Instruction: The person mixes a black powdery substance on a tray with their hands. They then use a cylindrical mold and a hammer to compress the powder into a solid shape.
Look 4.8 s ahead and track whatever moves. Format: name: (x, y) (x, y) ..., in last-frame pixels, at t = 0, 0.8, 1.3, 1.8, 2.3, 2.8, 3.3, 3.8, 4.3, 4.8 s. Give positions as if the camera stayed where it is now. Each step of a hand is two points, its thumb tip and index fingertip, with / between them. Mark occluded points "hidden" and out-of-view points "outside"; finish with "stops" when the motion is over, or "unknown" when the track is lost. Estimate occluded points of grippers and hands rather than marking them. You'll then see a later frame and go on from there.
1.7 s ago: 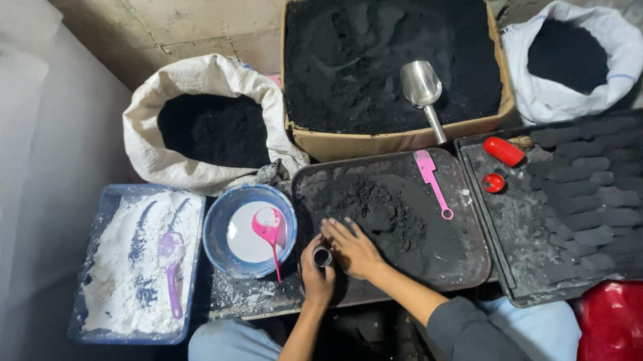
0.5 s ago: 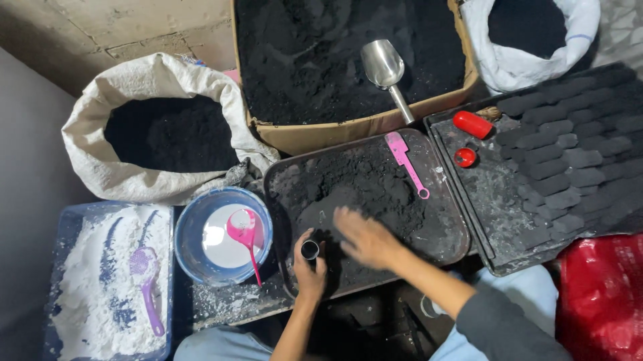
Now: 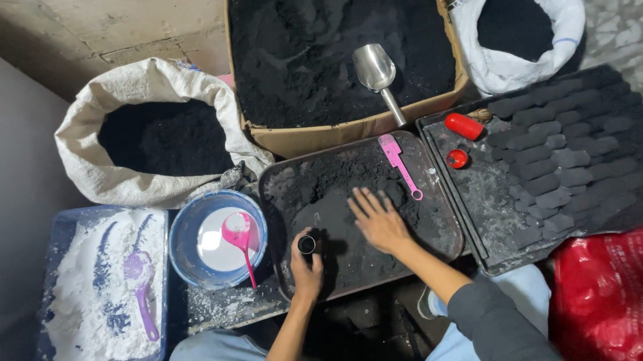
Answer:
cylindrical metal mold: (306, 245) (325, 236) (334, 234) (333, 234) (334, 233) (335, 232) (335, 232) (333, 234) (337, 235) (332, 226)
left hand: (317, 245)/(306, 233) (331, 242)/(328, 225) (337, 243)/(335, 225) (339, 241)/(337, 225) (351, 230)/(341, 225) (350, 229)/(340, 226) (351, 228)/(341, 226) (348, 228)/(338, 228) (346, 241)/(338, 226) (334, 240)/(328, 221)
right hand: (354, 222)/(349, 198) (360, 202)/(368, 174) (376, 193)/(385, 186) (377, 177)/(390, 177) (379, 186)/(386, 191) (383, 188)/(390, 189) (413, 167)/(397, 190) (389, 180)/(388, 197) (370, 185)/(369, 211) (391, 182)/(383, 195)

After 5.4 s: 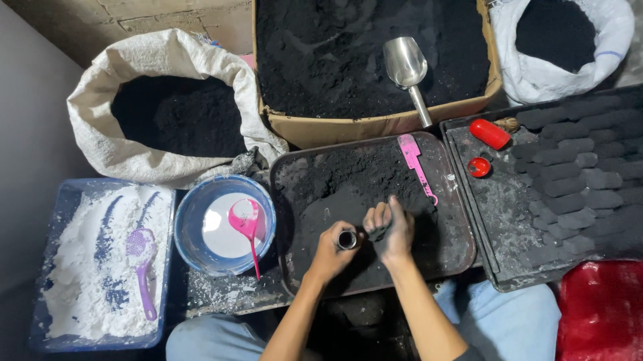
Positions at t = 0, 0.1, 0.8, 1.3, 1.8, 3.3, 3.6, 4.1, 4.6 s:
right hand: (392, 195)/(386, 224) (381, 193)/(374, 226) (336, 222)/(324, 216) (372, 207)/(396, 177) (363, 200)/(376, 212) (391, 215)/(415, 189) (386, 212)/(392, 205) (393, 187)/(381, 203) (344, 217)/(336, 223)

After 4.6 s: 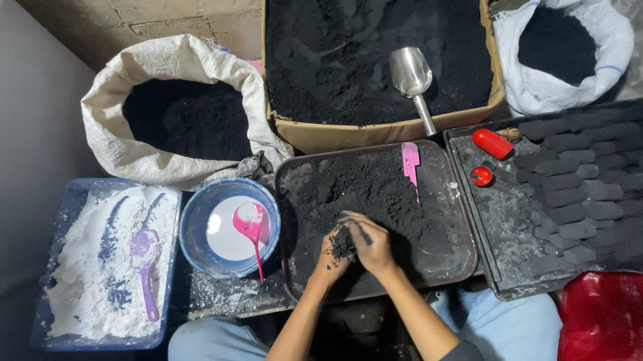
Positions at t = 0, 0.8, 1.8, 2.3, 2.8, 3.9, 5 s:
long gray metal tamping rod: (475, 213) (475, 213) (475, 213) (475, 215) (475, 210) (453, 206) (387, 213)
right hand: (349, 222)/(341, 227) (321, 202)/(328, 199) (360, 205)/(356, 205) (460, 210)/(477, 212) (461, 201)/(480, 217) (427, 189)/(438, 223) (384, 182)/(401, 223)

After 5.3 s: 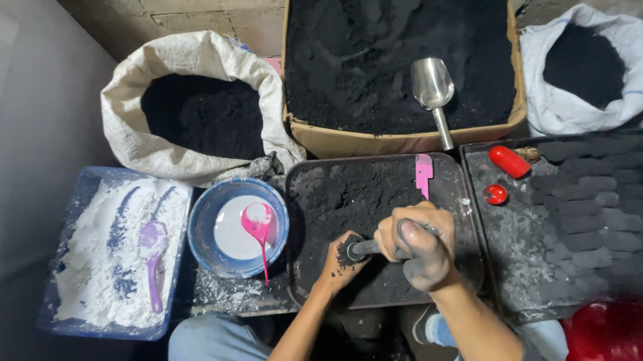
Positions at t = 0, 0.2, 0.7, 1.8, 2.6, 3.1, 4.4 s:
long gray metal tamping rod: (407, 241) (401, 249) (401, 270) (426, 271) (420, 257) (397, 247) (464, 259)
left hand: (372, 253)/(363, 244) (371, 256)/(364, 238) (370, 271)/(366, 237) (384, 250)/(375, 248) (382, 250)/(373, 253) (368, 259)/(363, 243) (364, 259)/(362, 244)
right hand: (399, 221)/(412, 255) (376, 242)/(390, 266) (380, 243)/(394, 268) (394, 234)/(407, 260) (391, 248)/(409, 268) (355, 233)/(382, 259) (416, 226)/(431, 268)

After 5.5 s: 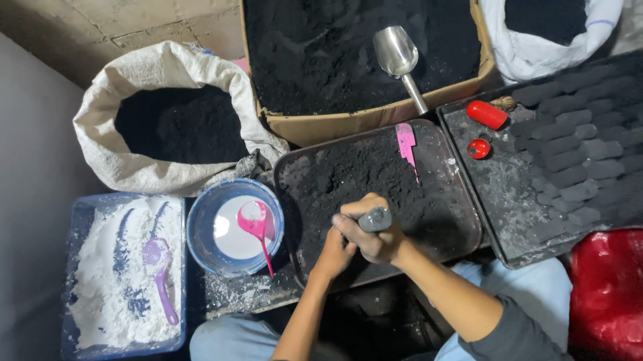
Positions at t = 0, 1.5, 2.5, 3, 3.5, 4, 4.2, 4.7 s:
long gray metal tamping rod: (368, 223) (372, 230) (405, 252) (399, 248) (371, 233) (360, 216) (359, 212) (362, 210)
left hand: (360, 235)/(353, 213) (368, 225)/(358, 214) (362, 229)/(353, 227) (365, 223)/(353, 228) (365, 231)/(355, 224) (369, 224)/(358, 220) (369, 223)/(358, 219) (363, 215)/(362, 221)
right hand: (331, 217)/(357, 242) (341, 230)/(366, 239) (389, 241)/(409, 262) (380, 235)/(399, 257) (342, 220)/(359, 247) (322, 211)/(346, 236) (326, 206)/(347, 231) (333, 213)/(328, 223)

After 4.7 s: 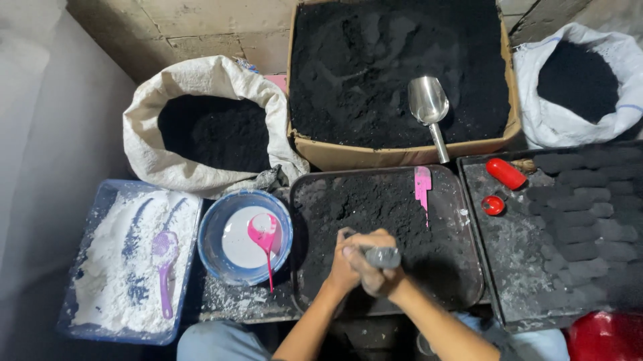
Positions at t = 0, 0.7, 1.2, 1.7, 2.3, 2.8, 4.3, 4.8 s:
long gray metal tamping rod: (375, 255) (391, 284) (374, 268) (390, 257) (390, 263) (403, 261) (381, 278) (379, 271)
left hand: (371, 251)/(369, 257) (371, 261)/(364, 254) (368, 265)/(362, 253) (377, 253)/(370, 261) (366, 252)/(370, 246) (369, 261)/(361, 254) (373, 247)/(361, 266) (369, 253)/(363, 264)
right hand: (347, 253)/(339, 259) (357, 265)/(378, 298) (345, 254)/(363, 280) (355, 246)/(372, 273) (353, 254)/(368, 269) (365, 245)/(385, 281) (349, 266)/(364, 279) (349, 267)/(363, 274)

